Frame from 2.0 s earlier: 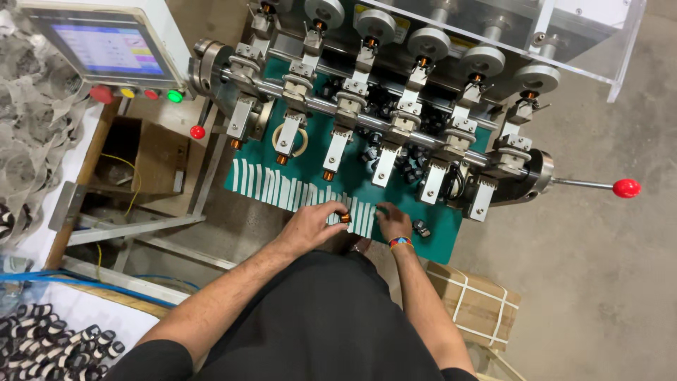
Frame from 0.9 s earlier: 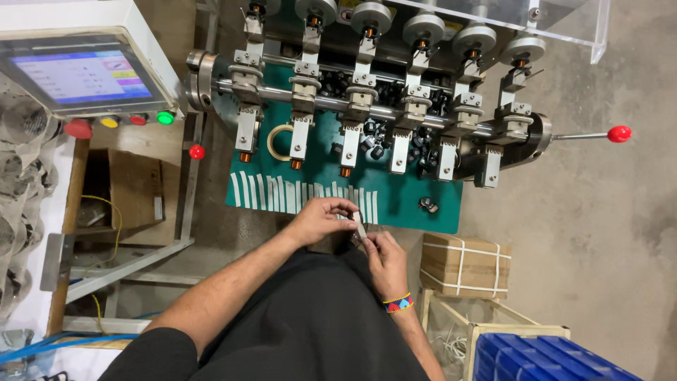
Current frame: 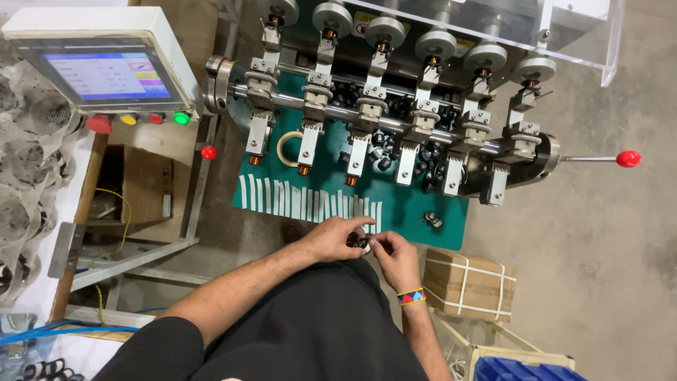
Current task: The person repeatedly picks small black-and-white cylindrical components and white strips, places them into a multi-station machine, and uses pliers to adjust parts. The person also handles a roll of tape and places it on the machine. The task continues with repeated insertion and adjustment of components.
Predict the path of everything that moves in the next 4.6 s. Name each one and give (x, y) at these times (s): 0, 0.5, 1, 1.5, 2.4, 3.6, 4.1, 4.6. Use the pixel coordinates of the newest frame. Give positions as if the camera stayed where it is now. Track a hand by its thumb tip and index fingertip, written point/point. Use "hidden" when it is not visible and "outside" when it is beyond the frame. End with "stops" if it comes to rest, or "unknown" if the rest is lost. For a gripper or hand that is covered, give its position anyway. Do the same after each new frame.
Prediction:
black bobbin with copper coil: (360, 241) (397, 245) (417, 215) stops
black bobbin with copper coil: (351, 180) (351, 180) (351, 180) (348, 180) (343, 209) (360, 212) (367, 212) (356, 220)
white tape strip: (366, 246) (397, 244) (417, 215) stops
white tape strip: (379, 217) (379, 217) (379, 217) (379, 217) (379, 217) (379, 217) (370, 216) (364, 227)
left hand: (362, 252)/(374, 222) (380, 231)/(368, 224) (370, 183)/(372, 180) (328, 213)/(333, 211) (345, 224)/(350, 206) (356, 222)/(351, 206) (366, 218)/(366, 196) (357, 228)/(363, 208)
right hand: (372, 240)/(373, 239) (391, 242)/(393, 237) (389, 235)/(392, 229) (356, 182)/(345, 180) (350, 237)/(347, 244) (374, 204)/(372, 196) (371, 218)/(370, 207) (367, 237)/(367, 230)

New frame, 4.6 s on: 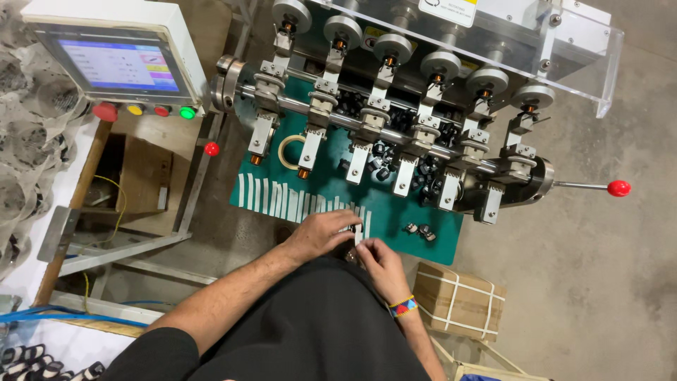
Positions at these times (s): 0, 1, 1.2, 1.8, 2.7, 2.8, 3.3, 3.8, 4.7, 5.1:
black bobbin with copper coil: (352, 228) (337, 240) (343, 234) (400, 230) (405, 225) stops
black bobbin with copper coil: (304, 173) (304, 173) (304, 173) (304, 179) (305, 186) (303, 208) (317, 210) (344, 209) (344, 218) (355, 214)
white tape strip: (359, 235) (345, 243) (347, 234) (373, 230) (405, 225) stops
white tape strip: (367, 223) (367, 223) (367, 223) (367, 223) (367, 223) (367, 223) (367, 223) (367, 223) (361, 244) (360, 220)
left hand: (352, 235)/(360, 216) (338, 251)/(359, 214) (343, 248)/(354, 211) (303, 150)/(295, 140) (287, 212)/(290, 198) (289, 222)/(296, 205) (321, 223)/(326, 202) (341, 219)/(340, 204) (344, 230)/(343, 208) (348, 233)/(358, 213)
right hand: (361, 245)/(362, 238) (354, 236)/(355, 235) (349, 249)/(353, 235) (395, 228)/(400, 221) (313, 177)/(301, 190) (318, 201)/(308, 220) (330, 241)/(333, 241) (335, 237)/(327, 247) (358, 233)/(358, 230) (354, 227)/(357, 211)

